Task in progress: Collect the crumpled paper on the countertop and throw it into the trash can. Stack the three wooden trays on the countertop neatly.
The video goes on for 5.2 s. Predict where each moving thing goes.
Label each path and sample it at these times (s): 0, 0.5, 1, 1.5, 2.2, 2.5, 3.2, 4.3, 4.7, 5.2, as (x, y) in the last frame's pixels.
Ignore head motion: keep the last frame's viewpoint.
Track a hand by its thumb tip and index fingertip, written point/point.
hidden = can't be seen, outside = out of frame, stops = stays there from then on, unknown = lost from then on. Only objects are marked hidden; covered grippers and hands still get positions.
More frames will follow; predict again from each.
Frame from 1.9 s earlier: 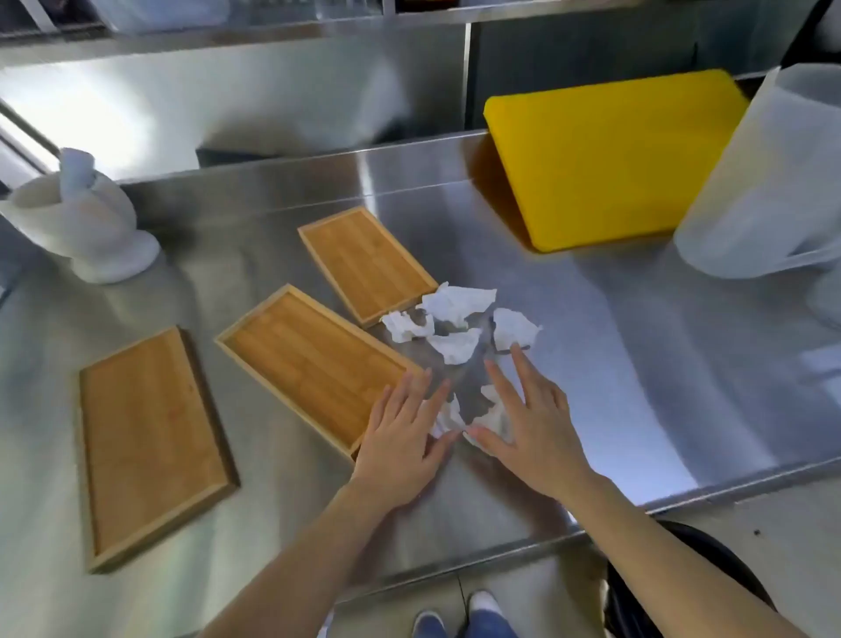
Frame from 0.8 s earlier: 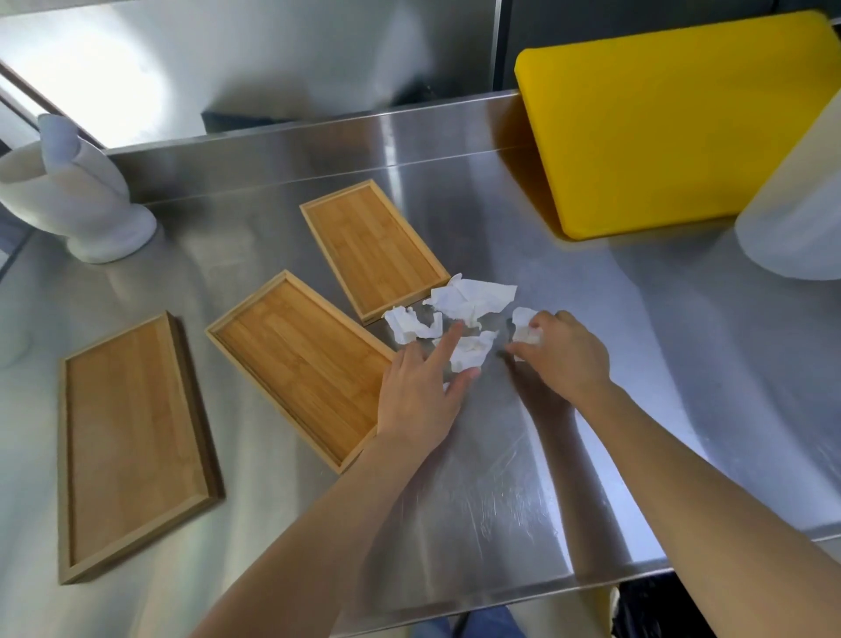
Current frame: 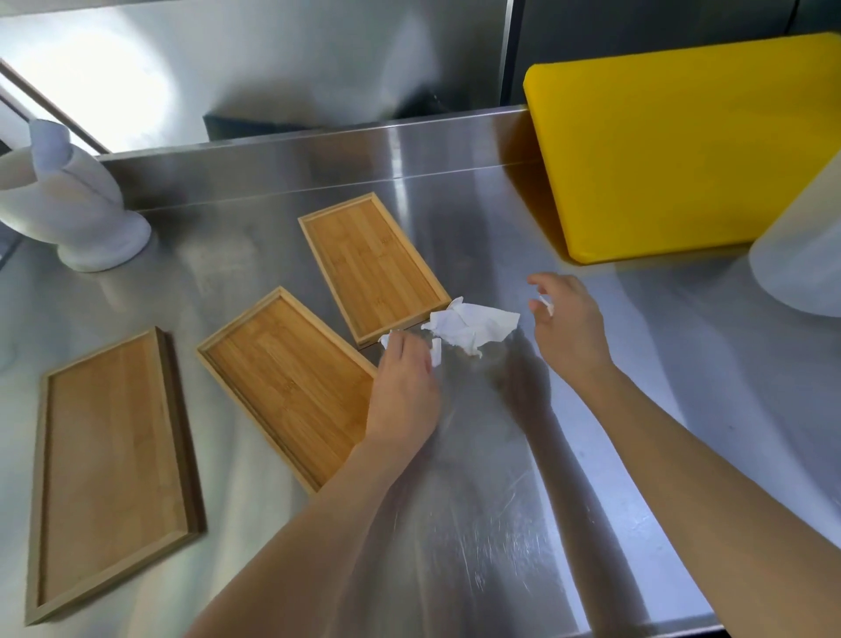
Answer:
crumpled white paper: (413, 347) (425, 355) (538, 359) outside outside outside outside hidden hidden hidden
large crumpled white paper: (470, 325) (468, 340) (613, 384) outside outside outside outside hidden hidden hidden
left hand: (423, 362)/(425, 353) (427, 354)/(422, 338) (546, 364)/(540, 343) outside outside outside outside (524, 398)/(503, 325) (304, 378)/(277, 331) (292, 385)/(245, 382)
right hand: (529, 297)/(529, 275) (470, 326)/(479, 320) (618, 378)/(620, 344) outside outside outside outside (594, 448)/(639, 321) (348, 394)/(372, 303) (336, 421)/(369, 357)

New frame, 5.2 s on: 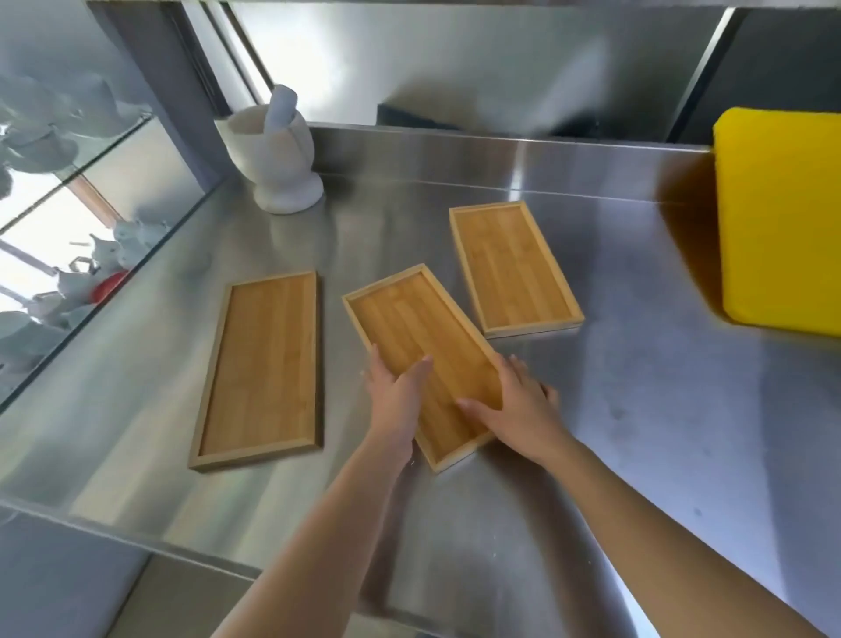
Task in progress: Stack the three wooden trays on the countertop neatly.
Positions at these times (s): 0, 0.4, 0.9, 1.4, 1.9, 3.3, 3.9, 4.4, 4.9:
rectangular wooden tray: (427, 359) (438, 360) (426, 343) (311, 348) (280, 360) (390, 287) (514, 251) (520, 259) (519, 257)
rectangular wooden tray: (260, 367) (260, 367) (260, 367) (260, 367) (260, 367) (399, 303) (513, 268) (518, 276) (517, 274)
left hand: (435, 347)/(385, 334) (415, 345)/(411, 356) (380, 342)/(381, 353) (245, 351)/(255, 370) (210, 361)/(219, 381) (338, 274)/(345, 300) (487, 240)/(467, 270) (496, 243)/(471, 277) (493, 241)/(464, 266)
right hand: (457, 393)/(495, 347) (483, 358)/(500, 346) (481, 348)/(478, 343) (347, 347)/(356, 361) (305, 361)/(315, 368) (418, 287)/(423, 267) (545, 230)/(544, 223) (549, 243)/(550, 238) (545, 253)/(545, 242)

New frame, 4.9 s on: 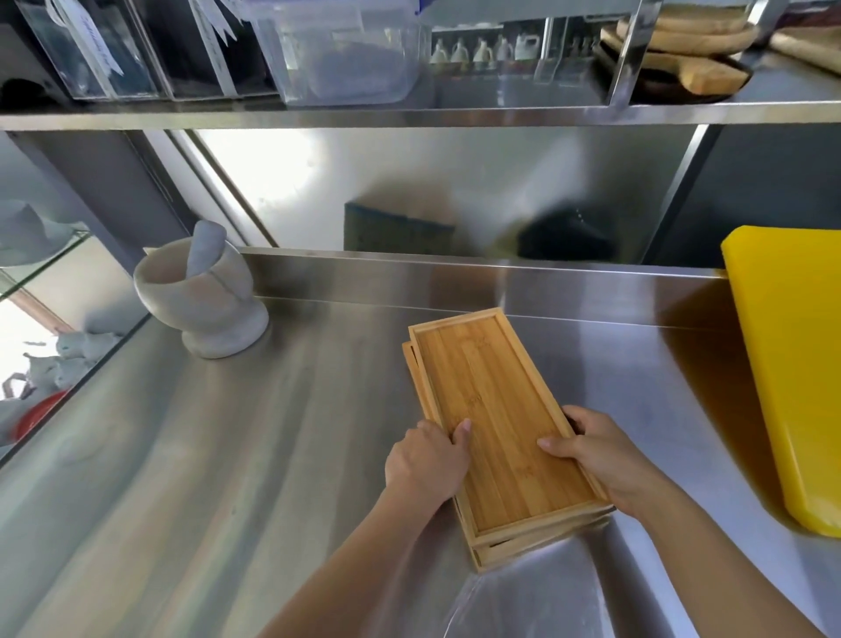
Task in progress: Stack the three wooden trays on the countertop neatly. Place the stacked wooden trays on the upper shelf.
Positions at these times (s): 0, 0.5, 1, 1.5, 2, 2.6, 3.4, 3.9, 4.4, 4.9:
rectangular wooden tray: (502, 418) (502, 410) (496, 423) (455, 432) (454, 509) (424, 549) (427, 557) (418, 569) (339, 555) (329, 546)
rectangular wooden tray: (502, 433) (503, 426) (499, 443) (456, 454) (453, 529) (422, 523) (418, 591) (406, 613) (316, 605) (298, 596)
rectangular wooden tray: (502, 449) (500, 442) (499, 462) (453, 470) (457, 525) (428, 494) (417, 606) (406, 628) (312, 628) (294, 619)
left hand: (465, 415)/(431, 437) (451, 404)/(440, 390) (469, 442)/(458, 450) (462, 465)/(438, 450) (309, 476)/(324, 441) (295, 571)/(311, 495) (311, 505)/(312, 515) (240, 549)/(262, 567) (353, 582)/(344, 558) (304, 565)/(300, 553)
right hand: (533, 436)/(532, 415) (533, 454)/(527, 430) (578, 436)/(556, 437) (527, 482)/(549, 460) (553, 562)/(585, 477) (536, 634)/(560, 507) (539, 601)/(544, 554) outside/(520, 596) (469, 570)/(449, 602) (363, 591)/(370, 568)

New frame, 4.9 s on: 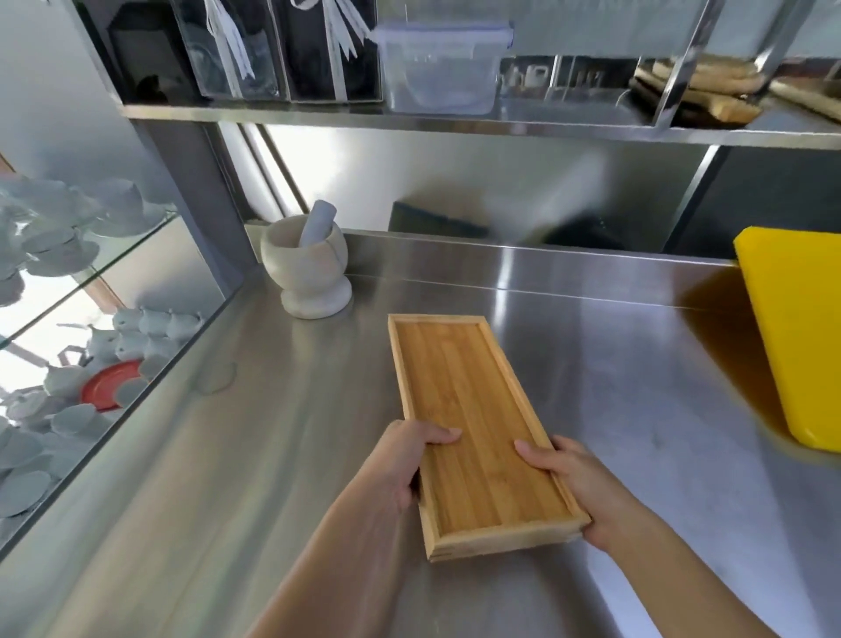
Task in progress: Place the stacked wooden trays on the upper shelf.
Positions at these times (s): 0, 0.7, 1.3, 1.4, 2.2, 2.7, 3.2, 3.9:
rectangular wooden tray: (476, 424) (603, 115) (575, 90) (574, 87) (573, 67) stops
rectangular wooden tray: (477, 438) (603, 136) (569, 140) (571, 138) (568, 102) stops
rectangular wooden tray: (478, 450) (602, 153) (568, 154) (571, 150) (566, 114) stops
left hand: (462, 433)/(453, 430) (559, 134)/(570, 152) (559, 104)/(540, 128) (558, 99)/(538, 124) (544, 72)/(545, 99) (536, 114)/(531, 95) (540, 98)/(535, 83) (542, 106)/(526, 85)
right hand: (510, 448)/(502, 444) (625, 143)/(616, 164) (587, 93)/(597, 111) (595, 79)/(599, 107) (613, 68)/(602, 70) (593, 116)/(609, 84) (603, 106)/(620, 78) (606, 101)/(619, 76)

